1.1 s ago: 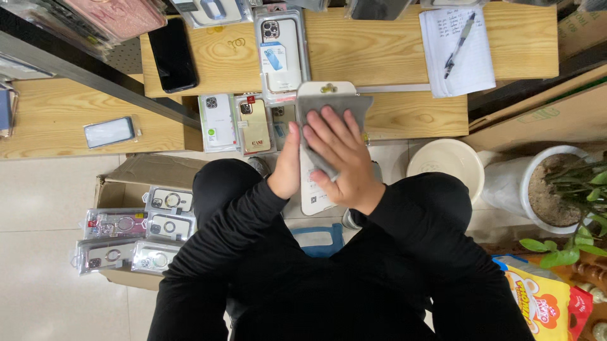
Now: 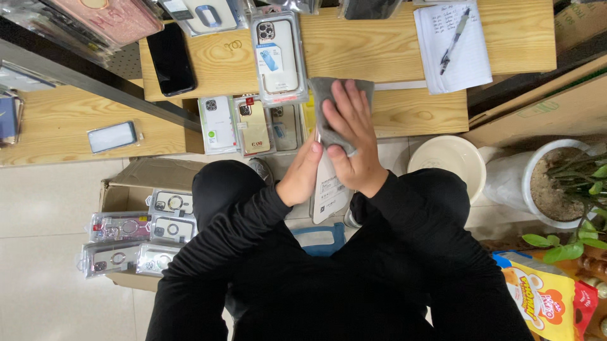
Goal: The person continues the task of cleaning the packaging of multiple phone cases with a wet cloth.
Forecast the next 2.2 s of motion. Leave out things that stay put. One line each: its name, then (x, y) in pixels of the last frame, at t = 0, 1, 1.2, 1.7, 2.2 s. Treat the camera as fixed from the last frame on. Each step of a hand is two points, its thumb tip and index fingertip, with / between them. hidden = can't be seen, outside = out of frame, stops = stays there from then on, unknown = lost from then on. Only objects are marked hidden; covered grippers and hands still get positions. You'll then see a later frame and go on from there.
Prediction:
white Sulada phone case package: (329, 159) (259, 104) (320, 152) (285, 127) (268, 110)
gray cleaning cloth: (340, 110) (342, 133) (343, 105) (306, 137) (330, 143)
left hand: (316, 142)/(331, 117) (244, 100)/(249, 70) (314, 140)/(308, 97) (264, 123)/(293, 93) (250, 131)/(242, 79)
right hand: (329, 155)/(322, 107) (375, 141)/(356, 122) (353, 151)/(339, 95) (304, 183)/(284, 148) (352, 155)/(351, 140)

